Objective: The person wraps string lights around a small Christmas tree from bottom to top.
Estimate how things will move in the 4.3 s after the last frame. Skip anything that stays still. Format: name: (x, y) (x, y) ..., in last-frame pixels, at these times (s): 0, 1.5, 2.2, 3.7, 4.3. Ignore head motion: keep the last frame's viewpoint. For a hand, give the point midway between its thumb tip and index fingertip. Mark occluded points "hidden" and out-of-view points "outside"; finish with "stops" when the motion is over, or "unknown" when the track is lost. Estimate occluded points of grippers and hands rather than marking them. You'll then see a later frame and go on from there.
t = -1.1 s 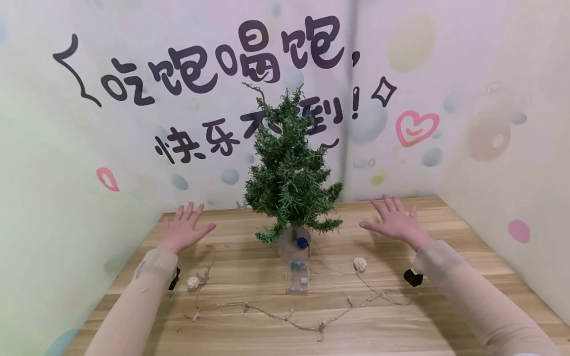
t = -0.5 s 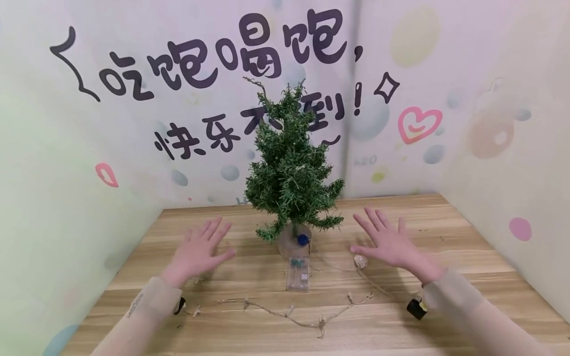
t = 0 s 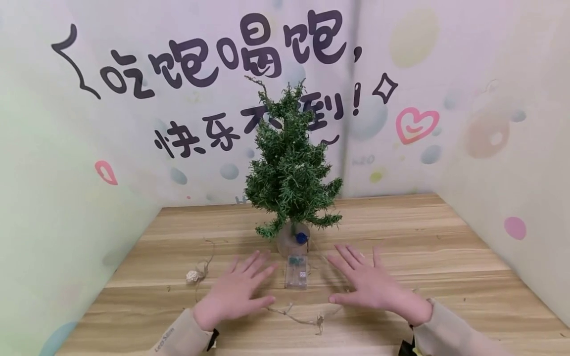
string lights with woven balls: (298, 319) (310, 325) (313, 314) (290, 283) (274, 269)
right hand: (326, 274) (327, 322) (322, 312) (321, 302) (313, 299)

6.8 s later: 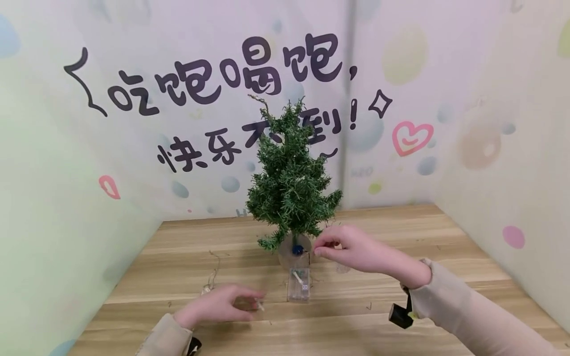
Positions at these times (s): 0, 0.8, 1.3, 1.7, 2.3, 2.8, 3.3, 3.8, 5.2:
string lights with woven balls: (285, 280) (271, 218) (258, 193) (259, 185) (259, 180) (255, 163) (251, 137) (247, 112) (286, 82)
left hand: (258, 303) (200, 227) (194, 187) (199, 178) (177, 177) (172, 152) (165, 105) (168, 70) (241, 45)
right hand: (313, 252) (328, 215) (332, 202) (339, 197) (347, 188) (344, 190) (332, 189) (328, 175) (341, 159)

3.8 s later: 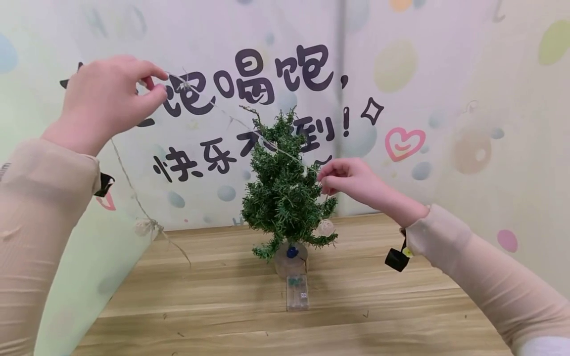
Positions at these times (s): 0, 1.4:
string lights with woven balls: (239, 122) (277, 92)
left hand: (161, 83) (232, 57)
right hand: (320, 181) (332, 166)

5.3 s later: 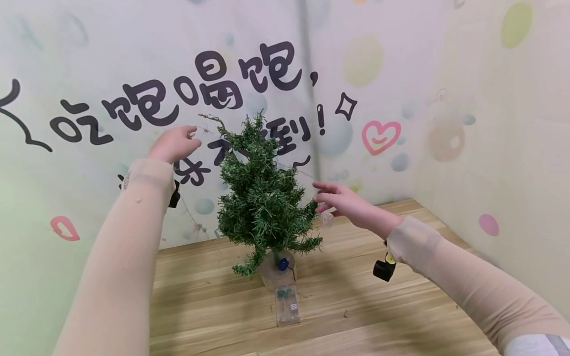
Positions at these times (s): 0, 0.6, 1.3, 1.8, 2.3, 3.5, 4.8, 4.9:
string lights with woven balls: (249, 148) (250, 130) (232, 173) (216, 190) (214, 197) (186, 211) (188, 278) (191, 275)
left hand: (196, 132) (206, 103) (193, 174) (169, 195) (151, 206) (116, 235) (186, 288) (188, 289)
right hand: (313, 190) (316, 190) (305, 189) (298, 194) (299, 197) (269, 227) (192, 279) (197, 275)

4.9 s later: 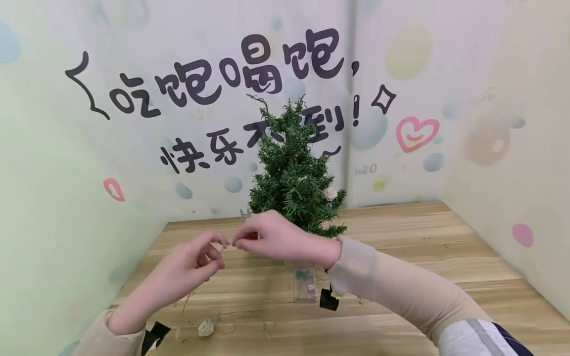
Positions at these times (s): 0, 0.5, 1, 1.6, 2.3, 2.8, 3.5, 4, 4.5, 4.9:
string lights with woven balls: (228, 244) (236, 225) (224, 232) (219, 244) (227, 258) (247, 231) (265, 217) (263, 225) (258, 224) (252, 209)
left hand: (224, 256) (210, 284) (166, 301) (103, 267) (134, 266) (155, 247) (187, 226) (179, 212) (172, 202) (198, 179)
right hand: (233, 245) (249, 214) (259, 197) (255, 241) (285, 257) (309, 223) (322, 209) (311, 223) (302, 227) (307, 220)

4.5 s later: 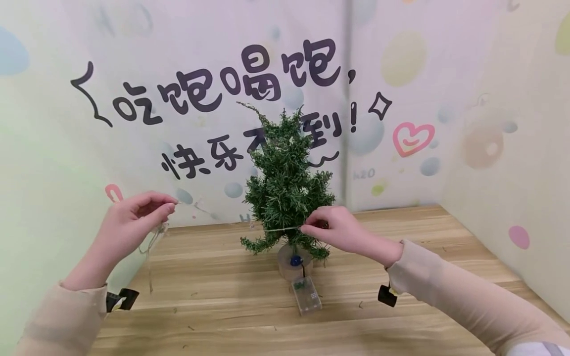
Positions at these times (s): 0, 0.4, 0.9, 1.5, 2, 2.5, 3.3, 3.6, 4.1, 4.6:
string lights with woven balls: (258, 227) (253, 212) (264, 194) (294, 212) (294, 219) (297, 215) (287, 216) (289, 214) (280, 181) (272, 174)
left hand: (175, 206) (200, 183) (245, 164) (291, 192) (279, 216) (268, 239) (234, 228) (239, 245) (220, 221) (214, 195)
right hand: (301, 230) (306, 223) (319, 196) (293, 194) (301, 195) (317, 193) (322, 212) (320, 196) (315, 162) (316, 161)

